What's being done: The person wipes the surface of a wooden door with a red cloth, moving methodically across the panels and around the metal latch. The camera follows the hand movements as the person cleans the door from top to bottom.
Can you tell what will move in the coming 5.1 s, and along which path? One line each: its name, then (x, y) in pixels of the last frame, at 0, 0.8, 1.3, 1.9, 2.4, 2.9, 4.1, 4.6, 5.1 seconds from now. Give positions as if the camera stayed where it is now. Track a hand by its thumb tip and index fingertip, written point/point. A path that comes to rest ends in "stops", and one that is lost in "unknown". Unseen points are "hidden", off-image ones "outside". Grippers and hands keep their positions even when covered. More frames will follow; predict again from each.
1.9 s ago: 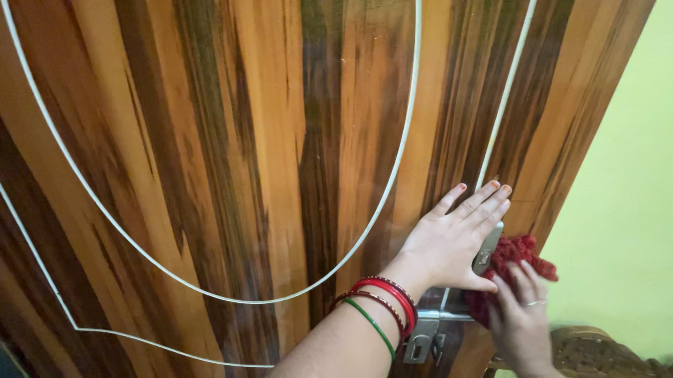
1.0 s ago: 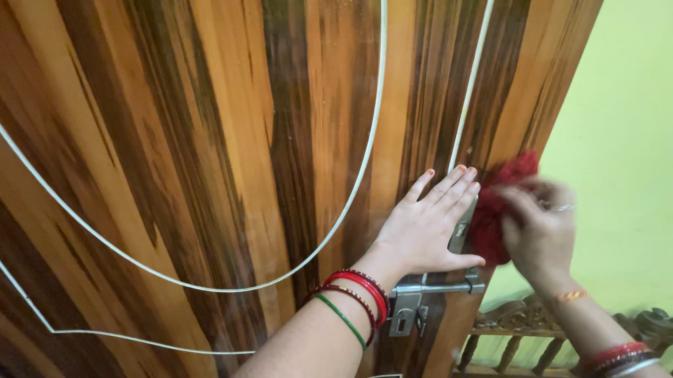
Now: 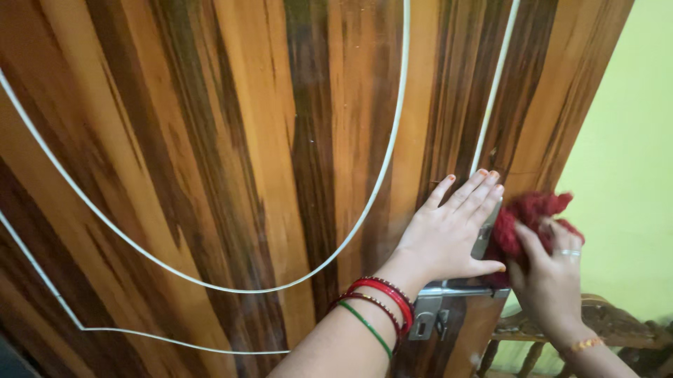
red cloth: (531, 225) (482, 239) (471, 174) (454, 172) (411, 211) (374, 244) (334, 71) (286, 204) (235, 145)
left hand: (500, 270)/(493, 185) (433, 269)/(431, 195) (411, 253)/(399, 181) (405, 263)/(391, 190) (376, 261)/(359, 191) (339, 255)/(309, 191) (265, 231)/(214, 173) (248, 244)/(192, 190) (206, 224)/(140, 183)
right hand: (513, 260)/(519, 227) (469, 272)/(454, 244) (453, 215)/(444, 182) (442, 201)/(429, 172) (405, 246)/(383, 219) (369, 272)/(344, 251) (296, 130)/(297, 81) (287, 258)/(254, 226) (220, 203)/(196, 161)

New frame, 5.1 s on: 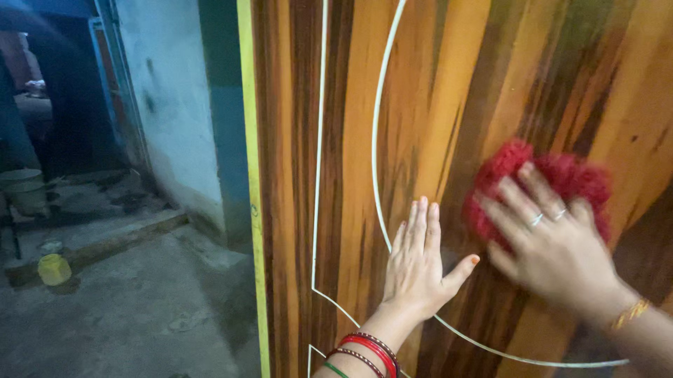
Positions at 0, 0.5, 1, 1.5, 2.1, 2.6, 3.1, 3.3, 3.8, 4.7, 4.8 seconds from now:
red cloth: (538, 194) (520, 101) (428, 216) (412, 51) (357, 142) (319, 159) (311, 23) (297, 42) (279, 108) (300, 219) (301, 235)
left hand: (475, 259)/(429, 202) (443, 244)/(403, 192) (397, 228)/(359, 187) (369, 204)/(334, 167) (316, 187)/(284, 152) (300, 185)/(273, 158) (275, 161)/(245, 138) (270, 154)/(240, 137) (254, 163)/(229, 145) (273, 219)/(250, 196) (270, 229)/(247, 207)
right hand: (493, 244)/(487, 198) (480, 164)/(468, 114) (404, 267)/(394, 229) (373, 111)/(365, 62) (348, 186)/(327, 154) (306, 204)/(290, 167) (294, 80)/(280, 41) (274, 91)/(267, 50) (277, 142)/(261, 117) (289, 255)/(275, 230) (293, 268)/(275, 243)

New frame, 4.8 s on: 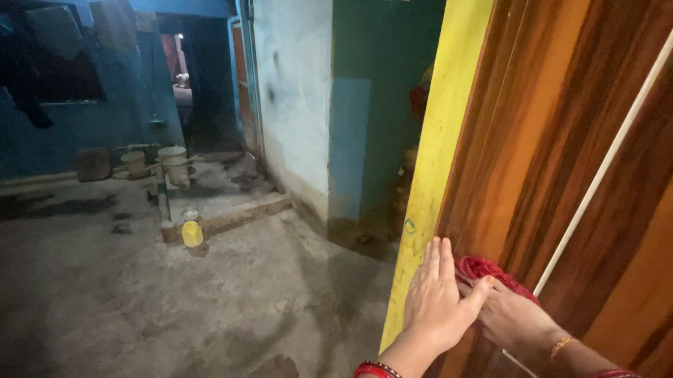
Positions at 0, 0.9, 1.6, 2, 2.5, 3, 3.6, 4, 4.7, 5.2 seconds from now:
red cloth: (492, 278) (556, 306) (668, 317) outside outside outside outside outside hidden hidden
left hand: (489, 281)/(440, 238) (552, 318)/(491, 268) (650, 361)/(560, 296) outside/(631, 329) outside outside outside outside unknown
right hand: (478, 320)/(453, 281) (538, 354)/(502, 303) outside/(597, 310) outside outside outside outside outside unknown

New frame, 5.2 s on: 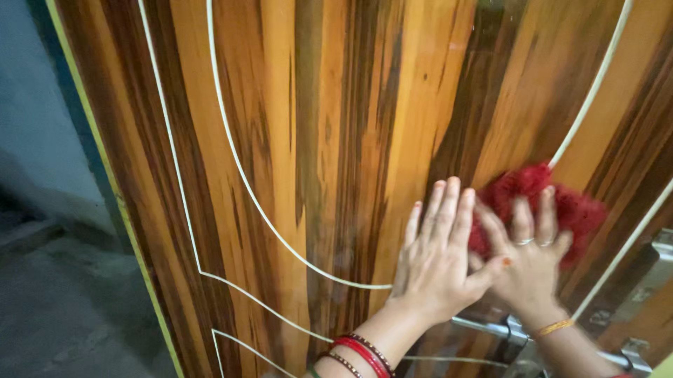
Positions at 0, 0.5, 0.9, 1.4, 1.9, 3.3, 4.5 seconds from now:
red cloth: (536, 213) (522, 192) outside outside outside outside (573, 140)
left hand: (505, 261)/(462, 189) (530, 201)/(478, 124) (563, 168)/(521, 84) (558, 93)/outside outside (645, 37)/outside (504, 180)/(499, 90)
right hand: (465, 251)/(480, 208) (456, 231)/(458, 184) (641, 72)/outside (511, 35)/outside outside (574, 46)/outside (499, 177)/(530, 125)

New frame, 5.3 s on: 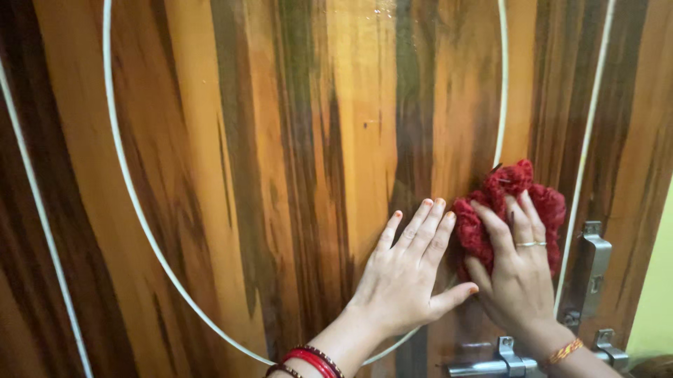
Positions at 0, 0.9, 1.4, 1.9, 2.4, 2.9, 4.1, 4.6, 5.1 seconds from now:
red cloth: (510, 218) (488, 341) outside outside outside outside outside (589, 364) (590, 369)
left hand: (474, 290)/(446, 210) outside/(430, 328) outside outside/(379, 361) outside/(378, 366) outside/(379, 369) outside/(501, 374) stops
right hand: (471, 255)/(479, 203) (457, 343)/(471, 325) outside outside outside outside/(457, 371) outside (570, 366)/(581, 349) (567, 367)/(585, 353)

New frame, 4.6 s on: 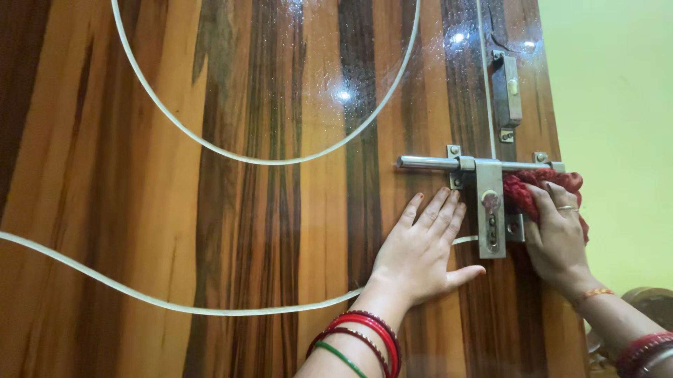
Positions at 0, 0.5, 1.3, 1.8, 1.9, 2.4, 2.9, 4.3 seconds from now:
red cloth: (544, 197) (548, 211) (559, 207) (568, 268) (562, 220) (560, 343) (485, 331) (237, 326)
left hand: (481, 271)/(457, 202) (482, 268)/(459, 200) (486, 289)/(465, 220) (496, 336)/(478, 259) (496, 339)/(478, 263) (501, 336)/(481, 261) (498, 338)/(459, 247) outside/(153, 310)
right hand: (529, 213)/(531, 183) (527, 220)/(538, 195) (551, 201)/(583, 190) (554, 256)/(589, 237) (549, 212)/(581, 196) (517, 342)/(555, 314) (428, 366)/(445, 317) (209, 370)/(198, 309)

